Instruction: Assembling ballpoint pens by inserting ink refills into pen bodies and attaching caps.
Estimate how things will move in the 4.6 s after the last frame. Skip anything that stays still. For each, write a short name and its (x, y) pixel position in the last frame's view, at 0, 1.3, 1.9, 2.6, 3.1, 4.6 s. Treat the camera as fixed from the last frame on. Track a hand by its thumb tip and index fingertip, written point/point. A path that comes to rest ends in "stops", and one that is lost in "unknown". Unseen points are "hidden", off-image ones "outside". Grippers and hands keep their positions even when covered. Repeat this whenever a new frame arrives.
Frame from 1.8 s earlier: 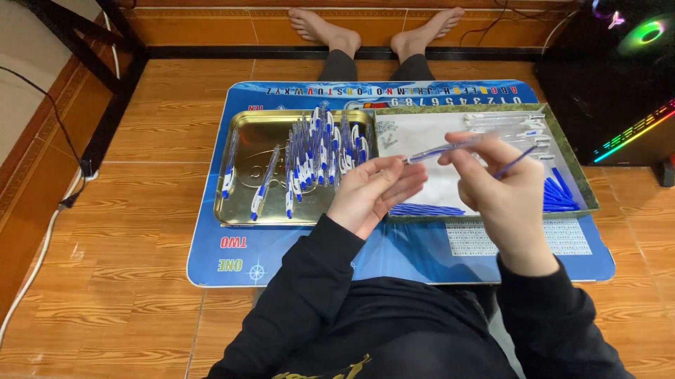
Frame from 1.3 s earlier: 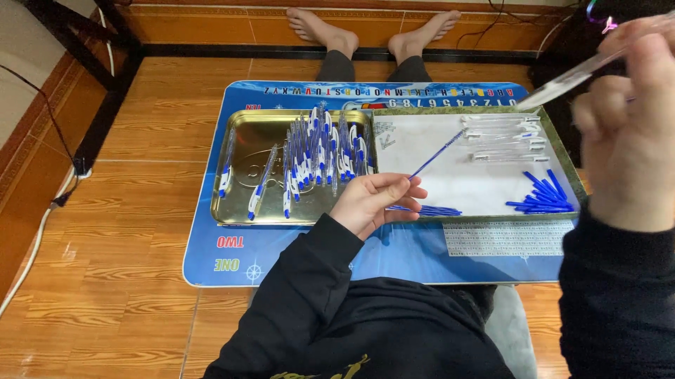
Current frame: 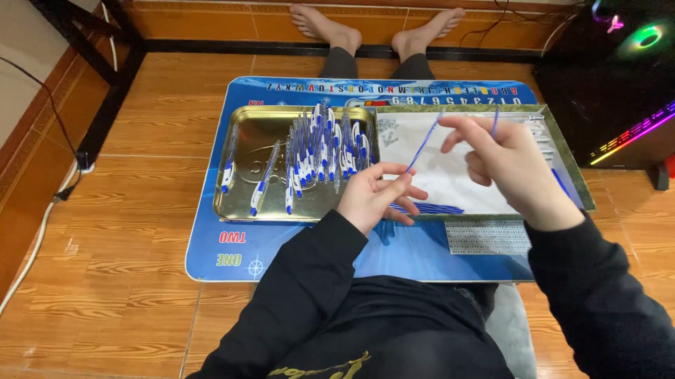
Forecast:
blue ink refill: (496, 119) (401, 111) (435, 138) (433, 186) (441, 177) (456, 154)
blue ink refill: (424, 144) (416, 140) (398, 130) (411, 201) hidden hidden
left hand: (407, 177)/(412, 173) (404, 176)/(409, 178) (405, 174)/(408, 179) (342, 147)/(351, 145) (317, 164)/(308, 153) (420, 178)/(427, 178)
right hand: (466, 121)/(443, 125) (377, 125)/(381, 132) (407, 156)/(399, 148) (425, 201)/(426, 199) (431, 191)/(426, 187) (434, 165)/(429, 165)

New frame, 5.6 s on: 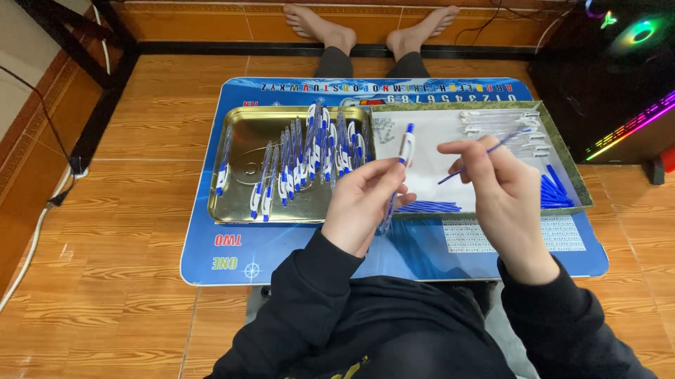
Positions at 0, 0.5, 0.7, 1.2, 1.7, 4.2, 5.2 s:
blue ink refill: (483, 155) (460, 185) (470, 160) (479, 153) (538, 139) hidden (442, 80)
clear pen barrel with white clip: (399, 177) (396, 172) (414, 179) (416, 177) (412, 176) (373, 109) (408, 84)
blue pen plunger: (410, 128) (368, 132) (402, 137) (439, 151) (508, 150) hidden hidden
blue ink refill: hidden hidden hidden hidden hidden (377, 110) (402, 98)
left hand: (404, 168)/(409, 163) (397, 168)/(390, 157) (418, 179)/(408, 165) (421, 188)/(411, 173) (408, 182)/(419, 179) (327, 104)/(338, 104) (376, 144)/(382, 131)
right hand: (471, 145)/(438, 147) (430, 172)/(410, 171) (462, 151)/(426, 166) (450, 154)/(424, 147) (508, 147)/(499, 144) unknown

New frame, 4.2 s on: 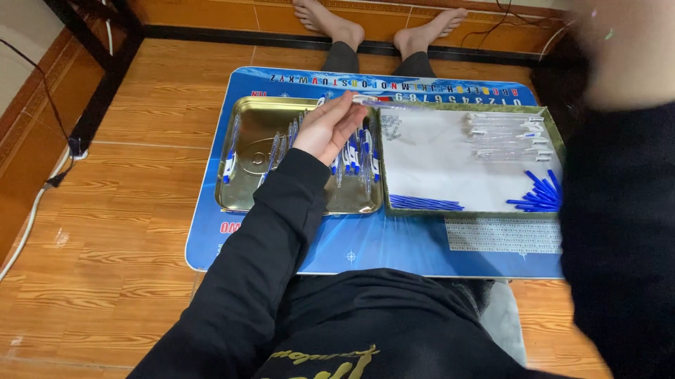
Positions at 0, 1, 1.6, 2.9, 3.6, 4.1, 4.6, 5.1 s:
blue ink refill: hidden (464, 76) (564, 83) (492, 60) (424, 82) (463, 80) (439, 165) (431, 178)
clear pen barrel with white clip: (388, 103) (428, 80) (532, 93) hidden hidden hidden hidden hidden
blue ink refill: (392, 104) (421, 93) (408, 91) (412, 110) (351, 77) (413, 99) (423, 175) (418, 199)
left hand: (343, 96)/(353, 97) (391, 138)/(396, 126) (386, 133)/(393, 125) (392, 142)/(394, 134) (363, 113)/(363, 112) (401, 139)/(404, 138) (329, 87)/(336, 83) (298, 116)/(285, 114)

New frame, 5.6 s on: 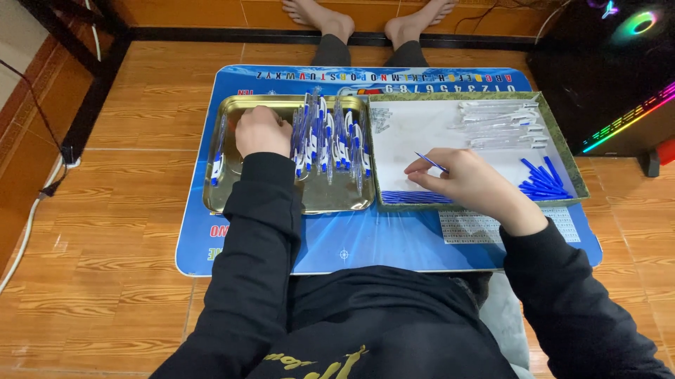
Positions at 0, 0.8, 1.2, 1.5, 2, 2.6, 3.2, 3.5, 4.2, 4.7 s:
blue ink refill: (432, 163) (495, 133) (537, 128) (517, 132) (497, 140) (496, 149) (484, 160) (478, 162) (483, 142) (508, 131)
clear pen barrel with white clip: hidden (395, 100) (437, 129) (438, 164) (423, 175) (427, 165) (420, 151) (421, 153) (430, 159) (433, 162)
blue pen plunger: hidden (450, 100) (466, 115) (479, 127) (430, 116) (404, 114) (392, 109) (396, 111) (430, 114) (464, 128)
blue ink refill: hidden (387, 100) (429, 129) (425, 153) (421, 188) (432, 177) (426, 161) (427, 164) (429, 177) hidden
left hand: (281, 126)/(279, 125) (345, 98)/(344, 92) (389, 129)/(393, 121) (433, 168)/(438, 155) (430, 155)/(426, 144) (416, 146)/(423, 139) (410, 142)/(412, 129) (411, 143)/(413, 133) (433, 160)/(429, 140) (444, 167)/(437, 149)
right hand: (418, 179)/(412, 175) (454, 137)/(431, 115) (492, 121)/(483, 110) (471, 133)/(460, 127) (482, 120)/(450, 117) (473, 134)/(451, 146) (449, 146)/(435, 148) (445, 146)/(430, 145) (482, 131)/(448, 135) (472, 130)/(451, 125)

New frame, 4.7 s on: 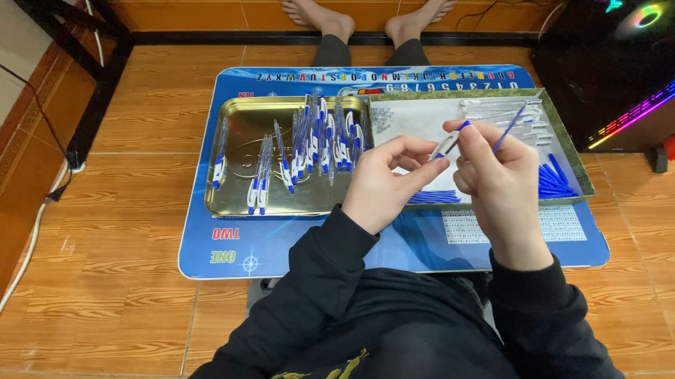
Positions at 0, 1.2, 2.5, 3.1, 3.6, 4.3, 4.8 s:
blue ink refill: (508, 127) (566, 177) hidden (523, 144) (531, 147) (552, 122) (532, 85)
clear pen barrel with white clip: (432, 160) (417, 167) (591, 35) (506, 150) (503, 157) (502, 138) (504, 142)
blue pen plunger: (464, 125) (523, 188) (518, 188) (518, 188) hidden hidden hidden
blue ink refill: hidden (415, 178) (448, 120) (423, 105) (412, 99) (397, 93) (399, 97)
left hand: (444, 165)/(437, 147) (417, 157)/(423, 130) (409, 158)/(423, 156) (391, 149)/(404, 143) (387, 149)/(402, 141) (378, 144)/(393, 135) (378, 145)/(392, 138)
right hand: (471, 127)/(450, 122) (546, 187)/(558, 191) (645, 35)/(612, 17) (520, 160)/(515, 144) (528, 162)/(524, 153) (532, 133)/(534, 128) (523, 97)/(524, 88)

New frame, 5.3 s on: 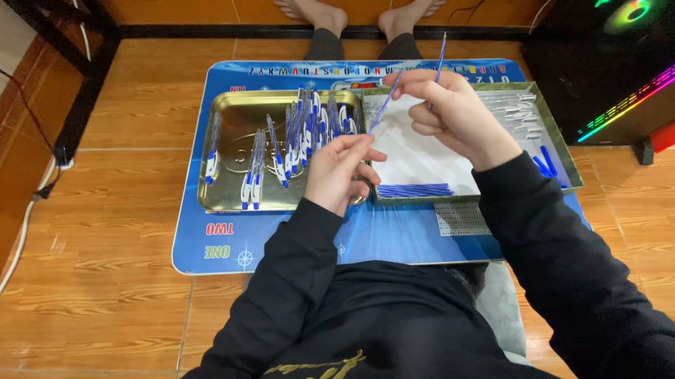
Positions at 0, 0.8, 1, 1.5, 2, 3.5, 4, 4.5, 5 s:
blue ink refill: (440, 61) (450, 73) (451, 125) (435, 145) (444, 134) (508, 131) (464, 147) (463, 139) (500, 120)
blue ink refill: (386, 102) (414, 173) (415, 178) (415, 178) (415, 178) (415, 178) hidden hidden hidden
blue and white ballpoint pen: (250, 172) (250, 172) (250, 172) (239, 166) (231, 161) (411, 136) (406, 143) (418, 154) (431, 151)
left hand: (367, 138)/(372, 139) (392, 172)/(392, 173) (390, 174)/(391, 176) (282, 135)/(267, 123) (257, 136)/(259, 130) (408, 149)/(411, 137) (397, 138)/(399, 129) (420, 162)/(420, 148) (428, 171)/(426, 162)
right hand: (408, 87)/(392, 86) (433, 91)/(429, 109) (435, 136)/(432, 155) (425, 159)/(423, 168) (429, 145)/(428, 160) (496, 115)/(451, 132) (437, 140)/(421, 134) (468, 129)/(437, 137) (471, 127)/(452, 125)

